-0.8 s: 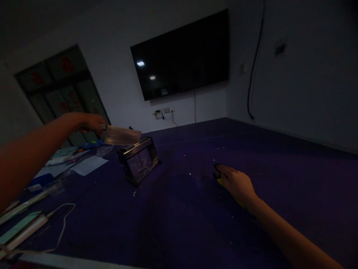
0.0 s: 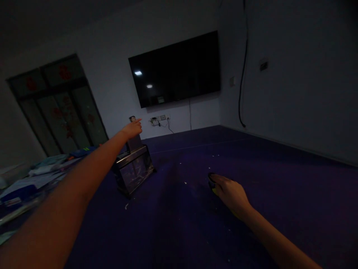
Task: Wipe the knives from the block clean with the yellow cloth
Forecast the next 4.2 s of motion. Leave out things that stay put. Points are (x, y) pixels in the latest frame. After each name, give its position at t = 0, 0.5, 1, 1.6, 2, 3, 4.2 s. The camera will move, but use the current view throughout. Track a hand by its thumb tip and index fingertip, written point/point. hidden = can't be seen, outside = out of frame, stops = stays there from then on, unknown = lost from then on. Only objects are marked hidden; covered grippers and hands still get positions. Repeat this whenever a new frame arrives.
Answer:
black-handled honing steel: (121, 142) (121, 142) (127, 146) (128, 120) (199, 197) (204, 190) (199, 189)
yellow cloth: (216, 191) (216, 191) (216, 191) (220, 196) (221, 207) (194, 210) (190, 196)
left hand: (137, 131)/(137, 135) (141, 145)/(142, 148) (133, 140)/(125, 143) (140, 105)/(136, 104) (211, 232)/(210, 229) (210, 214)/(206, 212) (200, 201)/(205, 212)
right hand: (217, 184)/(209, 177) (217, 185)/(208, 177) (217, 185)/(208, 178) (217, 182)/(208, 175) (213, 177)/(204, 189) (201, 188)/(201, 184) (207, 183)/(195, 187)

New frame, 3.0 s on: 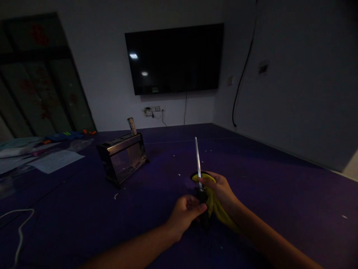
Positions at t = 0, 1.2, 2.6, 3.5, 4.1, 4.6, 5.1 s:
yellow cloth: (214, 203) (199, 188) (201, 212) (194, 207) (194, 205) (198, 203) (201, 201)
left hand: (205, 204)/(199, 203) (195, 192)/(198, 203) (203, 202)/(198, 220) (203, 201)/(197, 215) (203, 202)/(197, 216) (205, 203)/(202, 210) (206, 205)/(202, 213)
right hand: (198, 180)/(197, 176) (202, 175)/(190, 179) (197, 189)/(191, 187) (195, 186)/(195, 186) (195, 185)/(191, 183) (198, 178)/(196, 181) (202, 174)/(200, 178)

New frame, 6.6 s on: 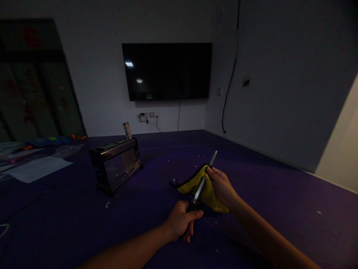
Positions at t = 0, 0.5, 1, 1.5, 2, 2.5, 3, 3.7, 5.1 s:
yellow cloth: (205, 191) (200, 192) (198, 196) (199, 196) (201, 195) (205, 193) (210, 188) (214, 187) (210, 193)
left hand: (203, 213)/(199, 218) (202, 210)/(198, 217) (199, 209)/(198, 214) (200, 208)/(198, 217) (201, 209)/(198, 215) (203, 210)/(196, 225) (206, 213)/(195, 226) (207, 215)/(198, 225) (205, 214)/(198, 221)
right hand: (206, 169)/(204, 172) (200, 175)/(197, 178) (195, 180)/(192, 183) (197, 178)/(194, 183) (199, 175)/(197, 180) (207, 170)/(204, 175) (215, 165)/(212, 169) (220, 163)/(217, 168) (210, 167)/(211, 176)

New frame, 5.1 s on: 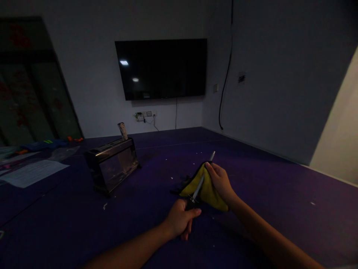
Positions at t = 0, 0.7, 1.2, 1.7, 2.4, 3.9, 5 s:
black-handled honing steel: (199, 188) (199, 186) (201, 189) (203, 192) (205, 194) (191, 175) (183, 176)
yellow cloth: (206, 189) (210, 191) (215, 187) (221, 184) (224, 186) (202, 201) (199, 205)
left hand: (201, 210)/(195, 218) (201, 210)/(195, 220) (201, 212)/(194, 222) (203, 213)/(196, 222) (202, 216)/(197, 222) (191, 198)/(192, 202) (187, 195)/(189, 201)
right hand: (206, 164)/(207, 172) (205, 164)/(207, 173) (214, 159)/(214, 169) (223, 156)/(222, 164) (222, 158)/(221, 164) (192, 182)/(192, 193) (186, 188)/(194, 199)

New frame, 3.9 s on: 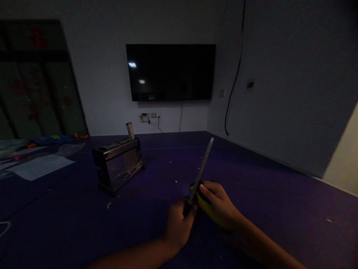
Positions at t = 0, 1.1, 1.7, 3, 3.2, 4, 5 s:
black-handled honing steel: (197, 180) (190, 181) (186, 181) (195, 182) (198, 180) (189, 180) (184, 180)
left hand: (198, 204)/(198, 209) (194, 200)/(195, 207) (193, 198)/(191, 210) (198, 205)/(198, 212) (197, 201)/(194, 206) (186, 194)/(189, 213) (185, 191)/(186, 206)
right hand: (200, 187)/(199, 199) (193, 193)/(201, 206) (195, 191)/(201, 203) (196, 190)/(196, 202) (198, 187)/(198, 198) (195, 189)/(203, 201) (195, 191)/(200, 203)

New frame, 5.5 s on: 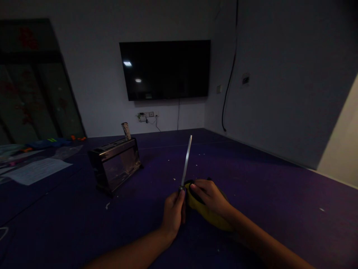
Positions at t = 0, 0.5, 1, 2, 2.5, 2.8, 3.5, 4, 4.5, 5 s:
steel cleaver with patterned handle: (127, 132) (127, 132) (127, 132) (127, 132) (127, 132) (127, 132) (127, 132) (127, 132) (127, 132) (137, 128)
black-handled honing steel: (183, 178) (185, 179) (172, 155) (62, 156) (80, 124) (105, 117) (113, 132) (114, 133) (114, 133) (124, 129)
dark knife block: (116, 165) (116, 165) (116, 165) (116, 165) (116, 165) (116, 165) (116, 165) (116, 165) (117, 162) (122, 157)
left hand: (183, 191)/(185, 205) (185, 191)/(186, 206) (167, 175)/(169, 183) (58, 163)/(46, 166) (59, 110)/(61, 114) (102, 103)/(105, 109) (114, 138)/(116, 143) (110, 138)/(108, 129) (103, 148)/(90, 149) (111, 143)/(94, 142)
right hand: (191, 185)/(197, 196) (191, 186)/(197, 197) (193, 185)/(199, 197) (193, 184)/(200, 196) (193, 185)/(200, 196) (193, 185)/(199, 197) (191, 186)/(196, 198) (190, 187)/(195, 197) (188, 193)/(192, 197) (190, 190)/(187, 186)

